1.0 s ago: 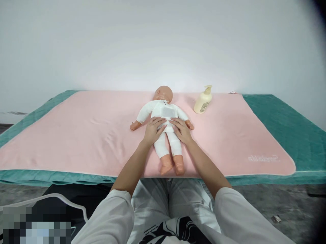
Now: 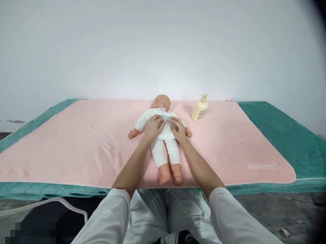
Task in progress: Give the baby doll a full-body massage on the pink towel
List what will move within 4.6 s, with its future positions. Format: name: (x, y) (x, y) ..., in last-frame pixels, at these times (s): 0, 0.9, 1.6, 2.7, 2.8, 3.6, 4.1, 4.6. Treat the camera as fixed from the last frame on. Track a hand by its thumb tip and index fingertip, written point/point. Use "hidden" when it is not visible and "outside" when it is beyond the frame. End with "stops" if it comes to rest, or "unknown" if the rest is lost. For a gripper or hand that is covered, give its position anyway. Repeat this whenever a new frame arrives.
left hand: (164, 122)/(165, 123) (161, 118)/(164, 118) (162, 119)/(164, 116) (163, 119)/(163, 114) (162, 118)/(164, 114) (158, 120)/(162, 121) (161, 140)/(165, 139) (160, 141)/(165, 137)
right hand: (171, 125)/(167, 122) (167, 119)/(163, 117) (166, 121)/(163, 116) (165, 120)/(162, 114) (165, 120)/(162, 114) (174, 122)/(169, 120) (175, 139)/(168, 137) (174, 139)/(168, 137)

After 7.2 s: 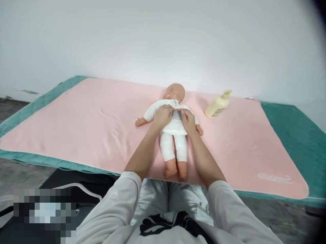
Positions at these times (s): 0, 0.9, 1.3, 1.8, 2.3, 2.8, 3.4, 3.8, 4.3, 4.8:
left hand: (170, 113)/(177, 111) (170, 111)/(176, 107) (172, 112)/(177, 108) (173, 110)/(176, 106) (171, 108)/(175, 106) (175, 122)/(172, 127) (179, 124)/(175, 129) (173, 117)/(173, 123) (175, 117)/(174, 124) (172, 113)/(176, 117)
right hand: (183, 112)/(178, 110) (180, 113)/(176, 107) (181, 112)/(177, 108) (179, 113)/(177, 106) (182, 113)/(179, 105) (184, 130)/(178, 131) (182, 128)/(177, 131) (183, 126)/(177, 123) (182, 125)/(177, 124) (183, 123)/(181, 114)

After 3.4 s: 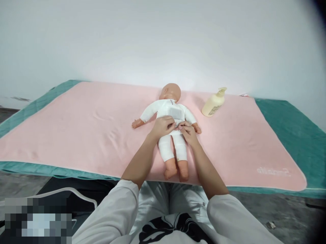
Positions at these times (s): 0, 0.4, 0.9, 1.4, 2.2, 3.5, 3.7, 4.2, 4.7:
left hand: (176, 123)/(172, 129) (170, 116)/(171, 122) (172, 117)/(171, 124) (169, 113)/(173, 116) (172, 112)/(173, 110) (173, 114)/(172, 108) (173, 113)/(172, 107) (174, 111)/(173, 105) (155, 108)/(157, 118)
right hand: (179, 127)/(174, 130) (180, 125)/(174, 123) (179, 124)/(174, 123) (180, 122)/(178, 114) (177, 114)/(174, 108) (175, 111)/(171, 107) stops

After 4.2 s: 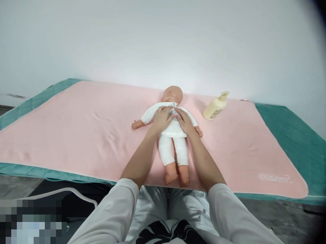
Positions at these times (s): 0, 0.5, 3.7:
left hand: (176, 114)/(174, 108) (157, 110)/(158, 120) (170, 107)/(177, 110)
right hand: (177, 114)/(173, 108) (178, 114)/(174, 108) (170, 106)/(176, 101)

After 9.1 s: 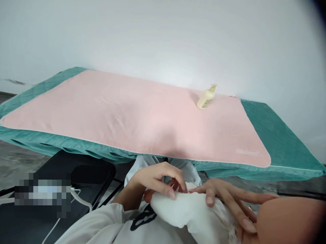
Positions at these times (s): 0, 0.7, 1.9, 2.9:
left hand: (177, 204)/(184, 197) (169, 223)/(177, 206) (167, 221)/(177, 201) (164, 221)/(179, 202)
right hand: (235, 196)/(230, 210) (238, 201)/(226, 201) (235, 195)/(225, 198) (211, 162)/(206, 170)

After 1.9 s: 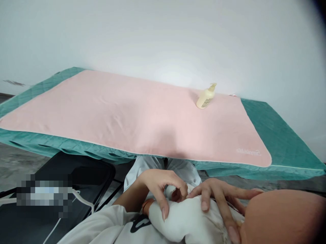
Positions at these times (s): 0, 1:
right hand: (235, 196)/(225, 199) (210, 162)/(205, 171)

